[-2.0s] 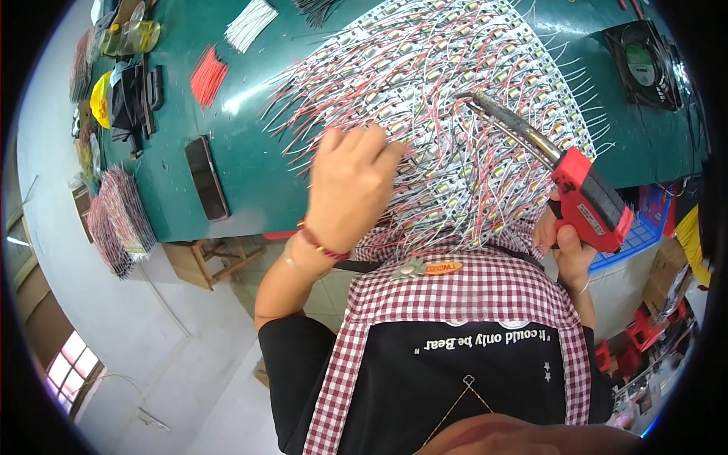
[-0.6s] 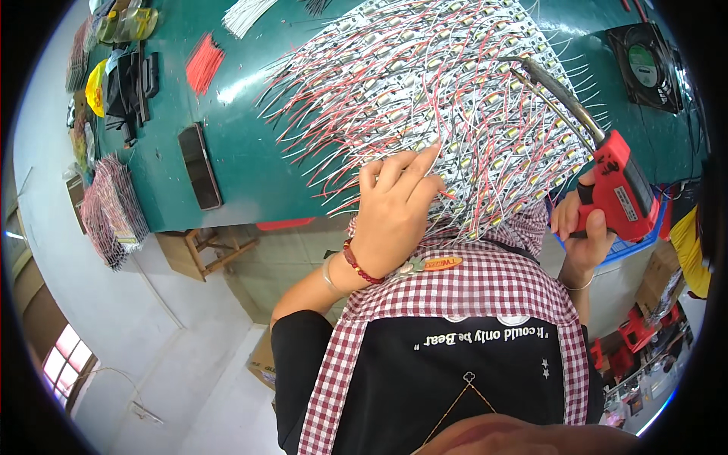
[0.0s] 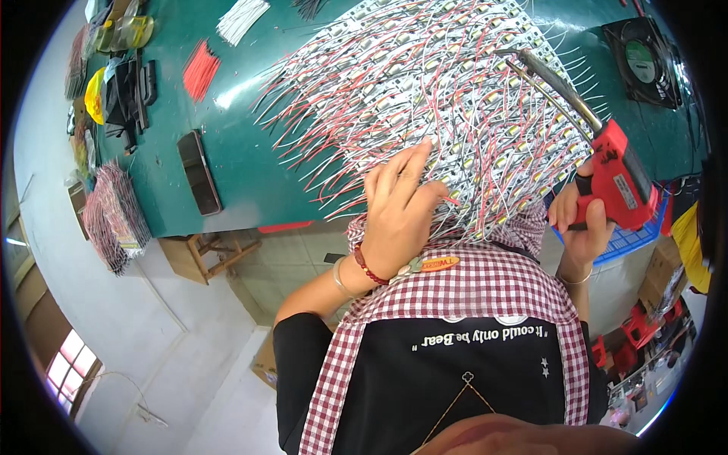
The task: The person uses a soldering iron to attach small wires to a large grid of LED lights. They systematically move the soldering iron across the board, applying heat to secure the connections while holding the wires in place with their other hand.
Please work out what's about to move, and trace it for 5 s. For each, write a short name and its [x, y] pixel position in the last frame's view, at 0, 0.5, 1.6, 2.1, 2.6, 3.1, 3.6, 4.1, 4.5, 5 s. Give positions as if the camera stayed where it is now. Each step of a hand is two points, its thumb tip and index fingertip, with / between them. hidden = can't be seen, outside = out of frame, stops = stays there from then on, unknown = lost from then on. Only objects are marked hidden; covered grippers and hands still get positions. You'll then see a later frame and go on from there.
red soldering gun: [611, 157] [616, 118] [608, 115] stops
small bunch of short red wires: [450, 200] [454, 206] [447, 169] [440, 182] [450, 180] [458, 191] [473, 191] [468, 176] [463, 193] [478, 212]
left hand: [437, 195]/[438, 193] [442, 199]/[442, 200] [432, 168]/[436, 166] [427, 184]/[431, 179] [434, 178]/[440, 174] [440, 188]/[444, 184] [458, 188]/[459, 183] [456, 175]/[461, 170] [450, 186]/[452, 185] [458, 200]/[463, 200]
right hand: [602, 203]/[582, 161] [618, 152]/[588, 125] [612, 148]/[582, 127] [611, 149]/[581, 128] unknown

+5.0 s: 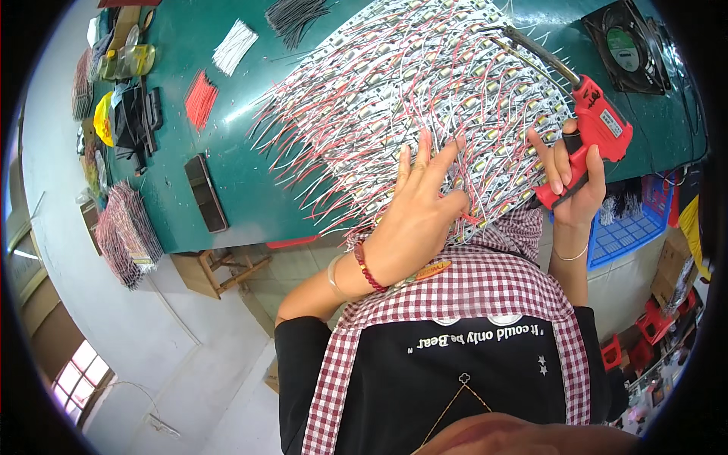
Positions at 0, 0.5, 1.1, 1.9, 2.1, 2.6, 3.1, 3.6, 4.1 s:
red soldering gun: [593, 110] [594, 111] [596, 111] [564, 186] [548, 191] [537, 198] [542, 202] [590, 203] [555, 199]
small bunch of short red wires: [471, 220] [465, 224] [474, 210] [428, 149] [429, 148] [426, 139] stops
left hand: [452, 209]/[456, 209] [447, 218]/[453, 218] [462, 207]/[465, 202] [409, 160]/[420, 149] [408, 157]/[420, 146] [408, 153]/[421, 143] [409, 153]/[422, 142] [408, 154]/[421, 143] [403, 151]/[415, 142]

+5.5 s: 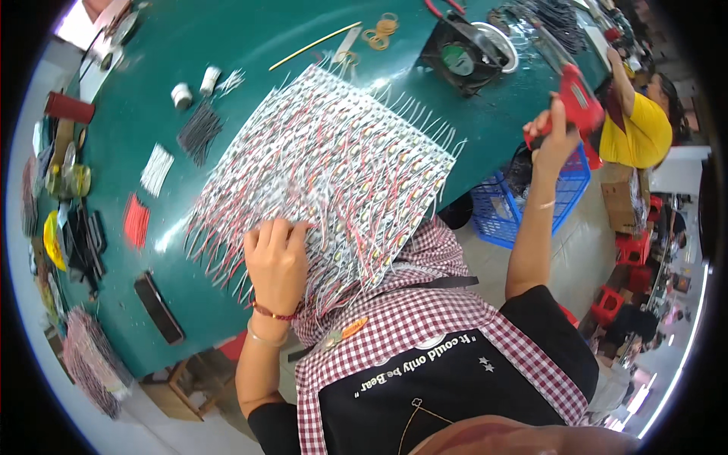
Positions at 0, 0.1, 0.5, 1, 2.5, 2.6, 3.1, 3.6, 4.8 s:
red soldering gun: [574, 93] [555, 81] [593, 130] [571, 139] [523, 168] [520, 172] [446, 226] [437, 239] [436, 242]
small bunch of short red wires: [311, 225] [306, 224] [290, 253] [326, 243] [332, 267] [329, 268] [327, 230] stops
left hand: [295, 234]/[303, 226] [293, 235]/[301, 225] [271, 269]/[282, 254] [312, 249]/[318, 244] [319, 268]/[323, 265] [311, 267]/[316, 261] [316, 245]/[321, 232] [319, 243]/[321, 231] [315, 248]/[320, 234]
right hand: [555, 99]/[549, 96] [541, 91]/[536, 99] [577, 148]/[566, 123] [558, 166]/[539, 136] [520, 207]/[493, 173] [516, 215]/[488, 176] [446, 260]/[433, 237] [435, 276]/[430, 265] [436, 278]/[431, 272]

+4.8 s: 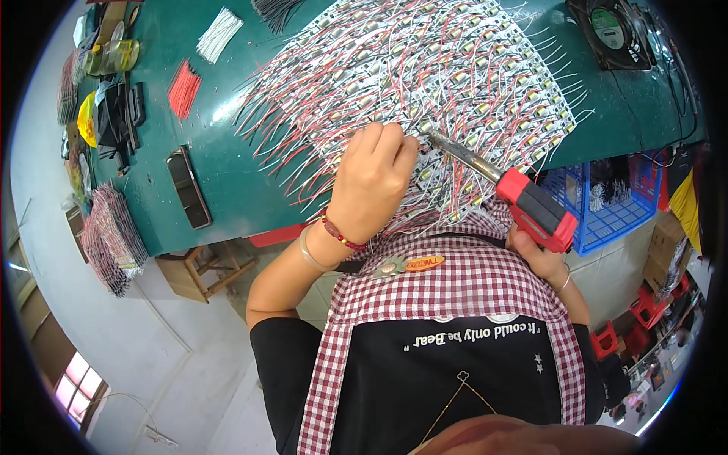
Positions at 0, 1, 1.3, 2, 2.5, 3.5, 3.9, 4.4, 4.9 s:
red soldering gun: [524, 199] [592, 189] [589, 191] [539, 211] [534, 215] [586, 203] [603, 197] stops
small bunch of short red wires: [420, 142] [374, 163] [435, 154] [432, 156] [430, 155] [399, 169] [464, 209] [444, 209] [440, 197]
left hand: [401, 157]/[413, 144] [350, 176]/[371, 161] [409, 169]/[429, 152] [407, 168]/[424, 154] [413, 169]/[425, 153] [383, 177]/[395, 166] [446, 202]/[459, 197] [414, 202]/[431, 201] [418, 194]/[430, 189]
right hand: [510, 237]/[507, 229] [577, 230]/[563, 182] [573, 234]/[557, 186] [522, 249]/[520, 243] [514, 253]/[515, 242] [568, 242]/[558, 197] [588, 235]/[573, 188] [587, 234]/[571, 189] [584, 234]/[568, 192]

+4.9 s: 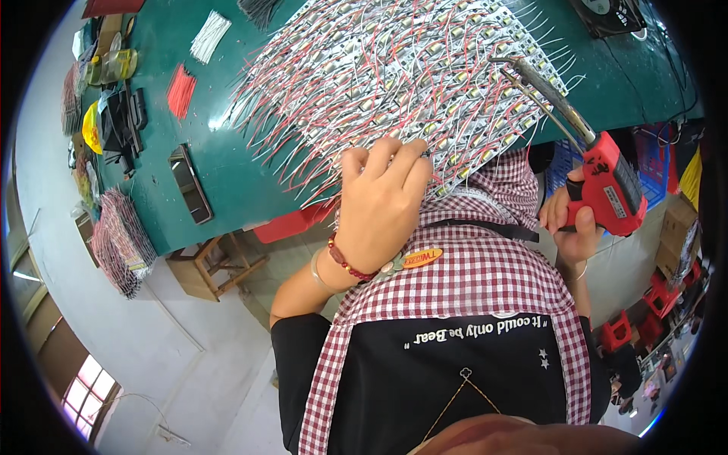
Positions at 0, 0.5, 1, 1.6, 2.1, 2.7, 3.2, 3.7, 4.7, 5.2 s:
red soldering gun: [603, 171] [603, 170] [596, 172] [585, 174] [573, 190] [573, 190] [587, 192] [559, 198] [535, 203] [546, 202]
small bunch of short red wires: [435, 179] [434, 180] [438, 186] [445, 171] [426, 159] [432, 144] [444, 180] [428, 145] stops
left hand: [411, 177]/[423, 170] [414, 177]/[423, 172] [419, 182]/[427, 177] [427, 169]/[431, 164] [406, 166]/[416, 156] [416, 154]/[425, 141] [424, 179]/[435, 170] [407, 157]/[420, 146] [414, 161]/[424, 146] [419, 163]/[419, 145]
right hand: [590, 212]/[571, 169] [590, 213]/[569, 169] [583, 213]/[566, 170] [572, 215]/[555, 173] [560, 229]/[543, 185] [559, 229]/[543, 191] [573, 231]/[557, 188] [546, 236]/[533, 211] [519, 240]/[521, 228] [523, 242]/[523, 234]

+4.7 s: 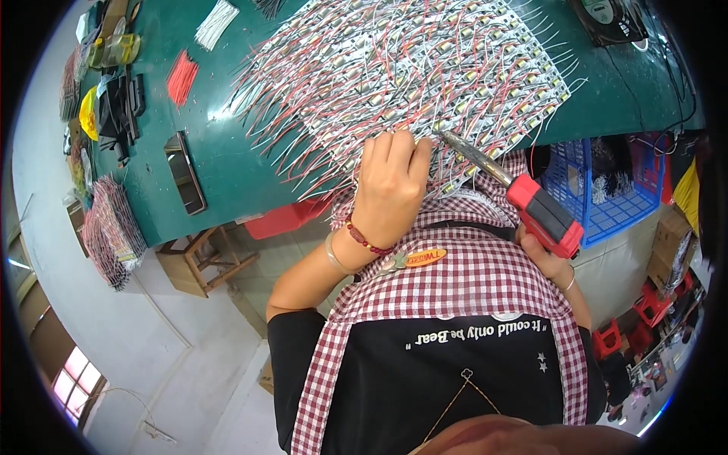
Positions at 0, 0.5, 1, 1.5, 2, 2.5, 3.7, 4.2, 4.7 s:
red soldering gun: [532, 205] [544, 204] [546, 205] [534, 202] [557, 202] [541, 202] [548, 200] [662, 200] [690, 119]
right hand: [516, 241]/[518, 230] [520, 243]/[520, 235] [521, 243]/[519, 235] [517, 238]/[520, 231] [535, 238]/[530, 238] [518, 238]/[517, 232] [527, 239]/[526, 225] [644, 233]/[635, 176] [676, 115]/[670, 103]

